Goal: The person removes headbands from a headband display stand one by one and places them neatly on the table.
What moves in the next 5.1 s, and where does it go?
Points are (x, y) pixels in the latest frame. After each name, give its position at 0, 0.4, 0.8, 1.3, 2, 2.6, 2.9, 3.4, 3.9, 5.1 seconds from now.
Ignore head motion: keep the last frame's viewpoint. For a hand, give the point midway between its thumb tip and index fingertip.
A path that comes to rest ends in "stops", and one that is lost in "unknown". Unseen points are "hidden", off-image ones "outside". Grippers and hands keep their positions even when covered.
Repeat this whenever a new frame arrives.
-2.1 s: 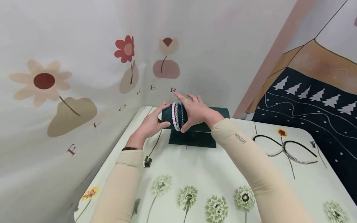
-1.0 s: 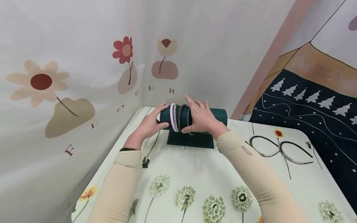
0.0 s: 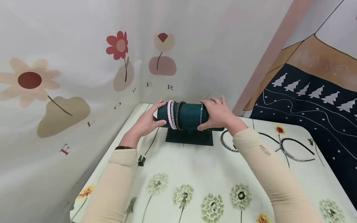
blue beaded headband: (201, 114) (225, 113) (227, 112) (236, 119) (226, 165) (224, 163) (224, 165) (224, 165) (224, 165) (224, 169)
right hand: (195, 114) (218, 110) (222, 109) (235, 113) (225, 163) (222, 159) (232, 146) (232, 151) (231, 152) (173, 115)

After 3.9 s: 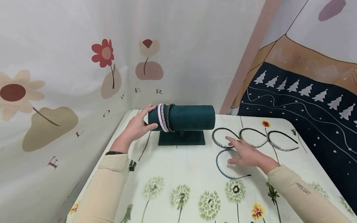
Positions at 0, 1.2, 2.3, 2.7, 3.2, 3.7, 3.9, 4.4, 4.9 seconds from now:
dark toothed headband: (168, 117) (168, 117) (171, 115) (173, 115) (188, 114) (193, 115) (193, 115) (202, 113) (209, 113)
right hand: (222, 149) (164, 117) (163, 116) (166, 116) (181, 116) (186, 115) (186, 115) (194, 114) (199, 112)

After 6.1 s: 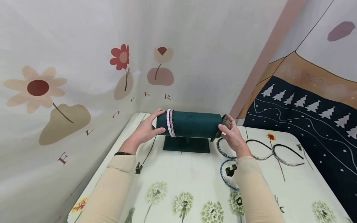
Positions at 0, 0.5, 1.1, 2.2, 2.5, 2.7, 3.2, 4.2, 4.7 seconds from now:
dark toothed headband: (221, 125) (224, 128) (238, 134) (253, 149) (260, 170) (259, 173) (256, 172) stops
right hand: (219, 120) (224, 121) (248, 125) (254, 147) (260, 167) (260, 172) (256, 171) stops

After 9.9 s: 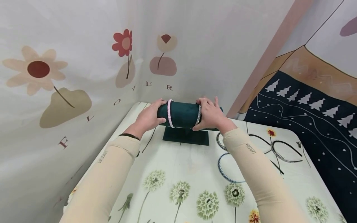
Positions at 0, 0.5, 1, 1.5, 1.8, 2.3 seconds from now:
silver rhinestone headband: (199, 115) (210, 115) (221, 115) (228, 118) (224, 119) hidden
right hand: (190, 115) (200, 115) (210, 115) (220, 116) (222, 114) unknown

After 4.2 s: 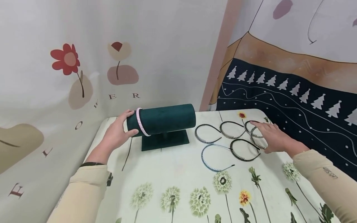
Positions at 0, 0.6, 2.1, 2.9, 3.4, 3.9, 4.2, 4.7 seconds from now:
silver rhinestone headband: (253, 138) (269, 147) (263, 150) (262, 159) stops
pink headband: (139, 123) (139, 123) (139, 123) (139, 123) (139, 123) (140, 122) (141, 125) (150, 122)
right hand: (254, 136) (266, 141) (262, 149) (254, 125) (185, 94) (129, 120) (129, 122) unknown

